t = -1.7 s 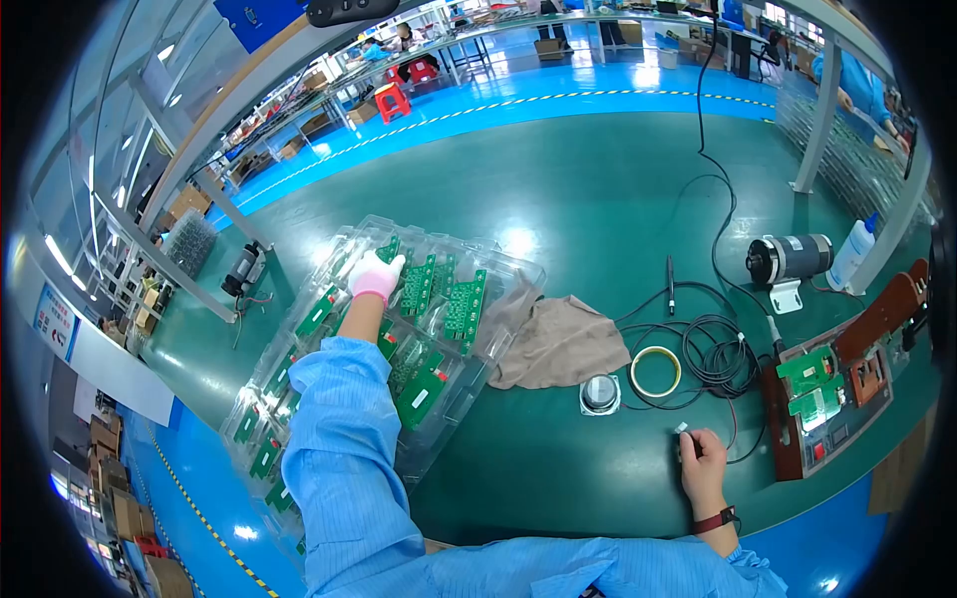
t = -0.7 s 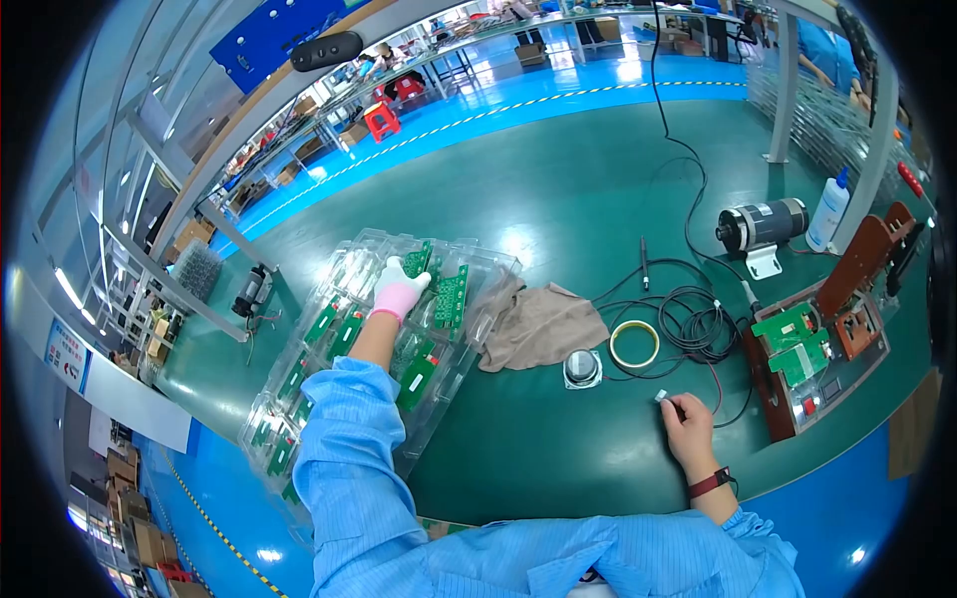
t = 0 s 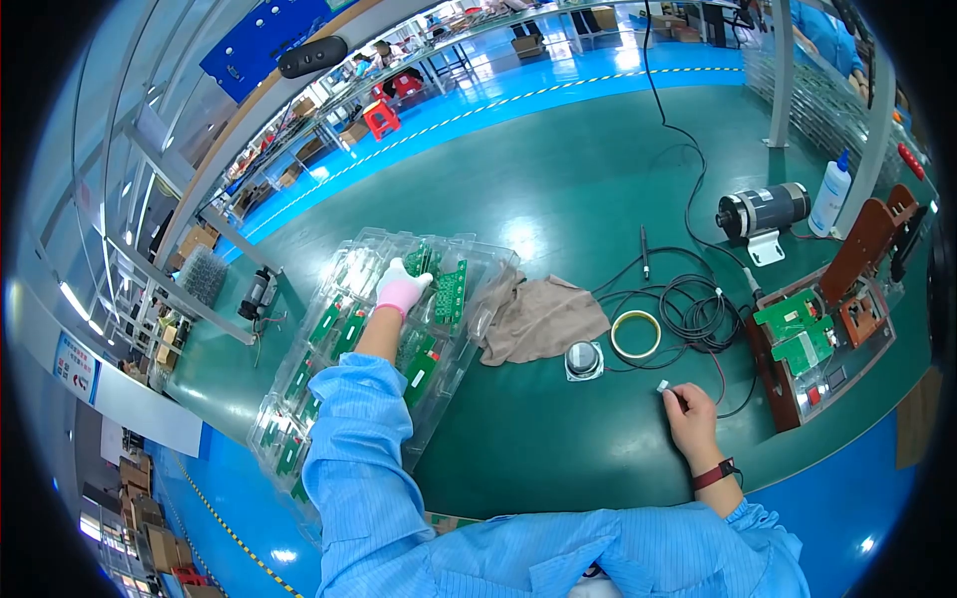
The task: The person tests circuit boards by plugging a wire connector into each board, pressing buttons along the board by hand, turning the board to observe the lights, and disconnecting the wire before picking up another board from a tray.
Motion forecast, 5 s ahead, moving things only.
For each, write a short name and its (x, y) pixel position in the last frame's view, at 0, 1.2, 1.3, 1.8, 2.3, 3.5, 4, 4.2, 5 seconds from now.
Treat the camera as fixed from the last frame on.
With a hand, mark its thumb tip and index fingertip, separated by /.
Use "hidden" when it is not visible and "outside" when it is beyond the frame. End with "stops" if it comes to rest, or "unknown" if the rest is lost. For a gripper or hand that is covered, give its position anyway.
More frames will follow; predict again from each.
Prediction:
stack of green circuit boards: (419, 265) (454, 271) (452, 271) (532, 335) (537, 389) (527, 395) stops
white connector with red and black wires: (662, 386) (658, 392) (658, 393) (655, 397) (650, 404) (652, 406) (652, 405) (655, 402) (647, 398)
left hand: (429, 278)/(399, 264) (466, 293)/(429, 273) (465, 293)/(429, 272) (531, 365)/(512, 304) (526, 410)/(527, 364) (617, 436)/(627, 407) (615, 435)/(623, 405) stops
right hand: (667, 394)/(672, 397) (665, 400)/(669, 404) (665, 401)/(669, 404) (665, 405)/(668, 406) (660, 412)/(663, 413) (653, 417)/(655, 420) (651, 416)/(655, 418) (653, 414)/(655, 416) (653, 410)/(651, 409)

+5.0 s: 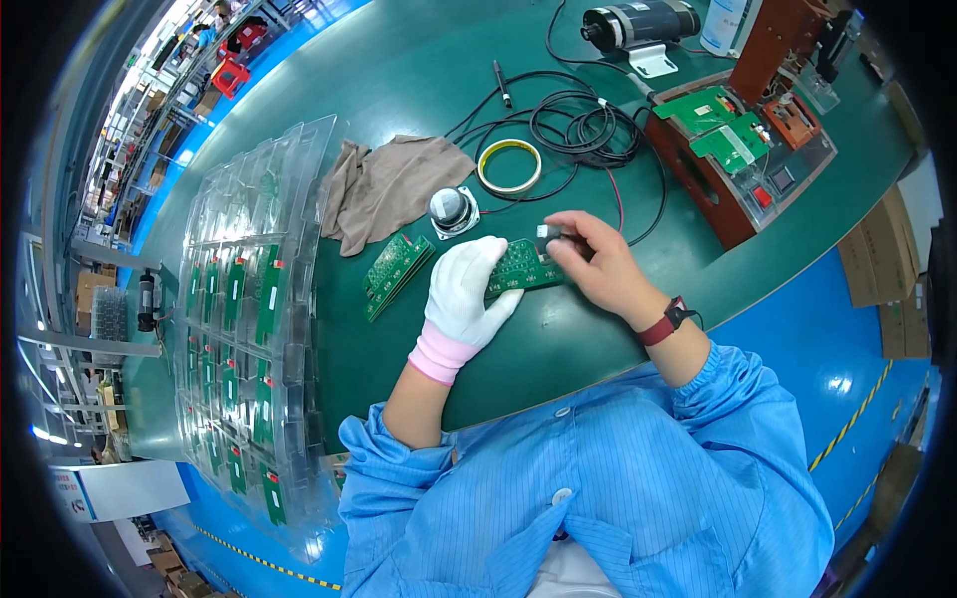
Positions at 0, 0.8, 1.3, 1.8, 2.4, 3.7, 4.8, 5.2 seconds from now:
green LED circuit board: (517, 266) (514, 269) (518, 269) (513, 259) (506, 268) (501, 269) (523, 296) (523, 297)
white connector with red and black wires: (543, 232) (540, 253) (542, 257) (551, 242) (540, 243) (541, 245) (561, 274) (561, 273)
left hand: (511, 291)/(501, 244) (507, 295)/(502, 248) (510, 297)/(506, 249) (462, 266)/(463, 243) (462, 267)/(464, 266) (462, 267)/(466, 266) (492, 337)/(490, 323) (494, 338)/(491, 322)
right hand: (553, 242)/(551, 242) (553, 251)/(557, 257) (552, 254)/(556, 260) (561, 239)/(564, 244) (733, 212)/(749, 188) (553, 270)/(552, 234) (565, 277)/(565, 267) (566, 277)/(566, 267)

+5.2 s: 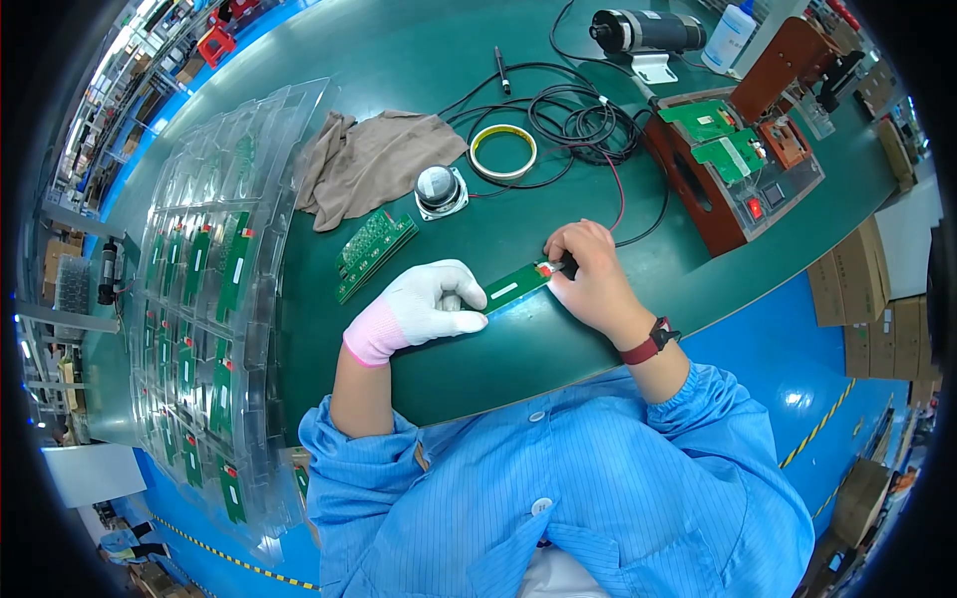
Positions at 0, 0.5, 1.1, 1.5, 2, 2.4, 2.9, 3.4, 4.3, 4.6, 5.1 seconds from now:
green LED circuit board: (513, 286) (513, 286) (512, 284) (492, 262) stops
white connector with red and black wires: (552, 265) (552, 265) (551, 265) (532, 238) stops
left hand: (481, 327)/(478, 311) (482, 328)/(478, 310) (477, 323)/(476, 306) (450, 253)/(456, 255) stops
right hand: (555, 270)/(558, 259) (555, 270)/(558, 259) (554, 269)/(558, 258) (547, 261)/(555, 225) (548, 259)/(555, 227) (551, 258)/(557, 228) (553, 256)/(557, 229) (553, 257)/(557, 229) (517, 303)/(507, 280) (483, 330)/(469, 294) (478, 329)/(469, 290)

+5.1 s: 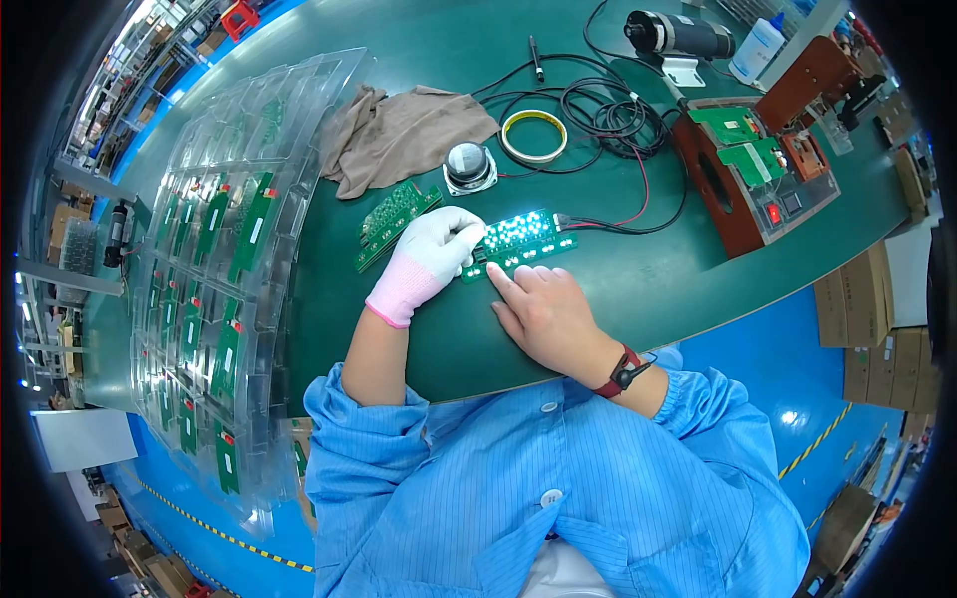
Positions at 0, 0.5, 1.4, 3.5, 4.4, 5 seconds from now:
right hand: (499, 307)/(493, 267) (497, 306)/(493, 268) (498, 305)/(494, 267) (515, 294)/(511, 263) stops

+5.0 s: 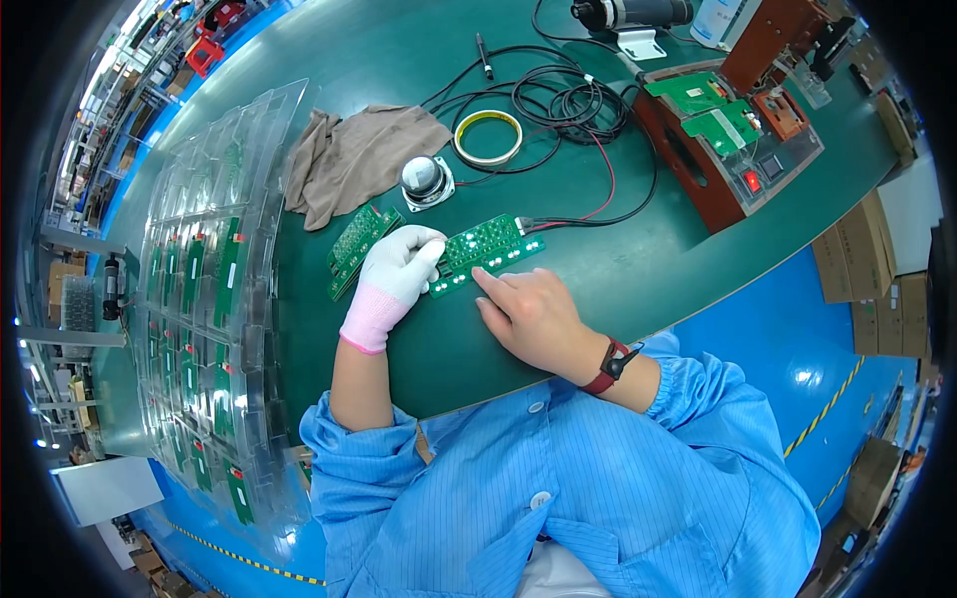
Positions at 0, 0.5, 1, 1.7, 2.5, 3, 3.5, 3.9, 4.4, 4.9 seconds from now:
right hand: (484, 303)/(476, 275) (483, 305)/(478, 275) (483, 304)/(476, 276) (515, 293)/(514, 256) (520, 289)/(527, 248) (520, 284)/(525, 249) unknown

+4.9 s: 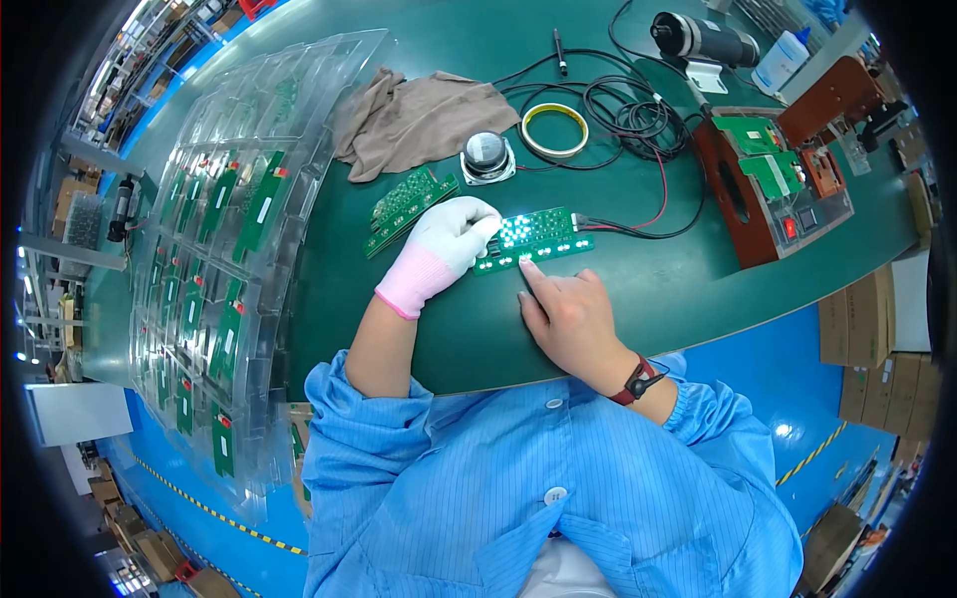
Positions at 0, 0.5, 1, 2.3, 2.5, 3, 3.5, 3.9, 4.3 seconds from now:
right hand: (525, 298)/(522, 265) (513, 304)/(503, 265) (501, 302)/(488, 267) (498, 304)/(486, 270) (497, 303)/(486, 271) (498, 305)/(485, 269) (501, 304)/(491, 270) (510, 305)/(501, 273) (549, 290)/(550, 264)

